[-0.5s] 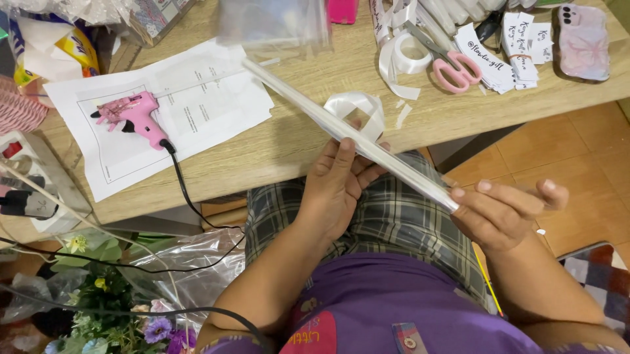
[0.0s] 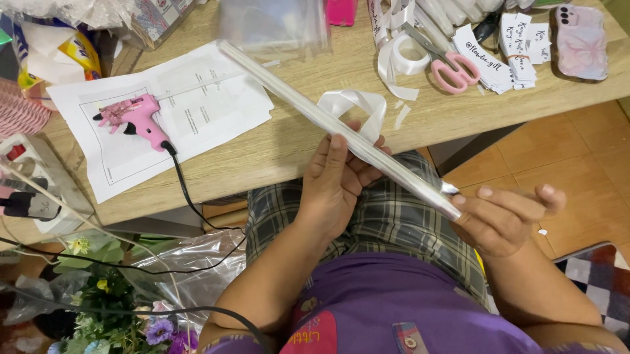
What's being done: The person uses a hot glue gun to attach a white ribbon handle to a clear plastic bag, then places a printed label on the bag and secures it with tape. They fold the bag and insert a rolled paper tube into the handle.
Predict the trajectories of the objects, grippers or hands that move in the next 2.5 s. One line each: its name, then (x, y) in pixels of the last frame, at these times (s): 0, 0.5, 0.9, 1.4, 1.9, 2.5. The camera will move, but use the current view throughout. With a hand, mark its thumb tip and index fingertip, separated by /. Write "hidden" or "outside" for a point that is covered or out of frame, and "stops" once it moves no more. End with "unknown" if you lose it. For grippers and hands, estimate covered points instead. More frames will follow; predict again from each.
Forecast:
rolled white tube in clear plastic sleeve with ribbon handle: (341, 130) (336, 132) (313, 136) (272, 110) (410, 135) (413, 147)
left hand: (339, 140)/(358, 124) (329, 135)/(353, 110) (293, 113)/(329, 142) (269, 102)/(309, 132) (412, 178)/(394, 183) (400, 175)/(368, 153)
right hand: (461, 212)/(455, 211) (463, 215)/(445, 214) (420, 206)/(425, 216) (389, 210)/(391, 204) (445, 153)/(434, 93) (427, 154)/(441, 132)

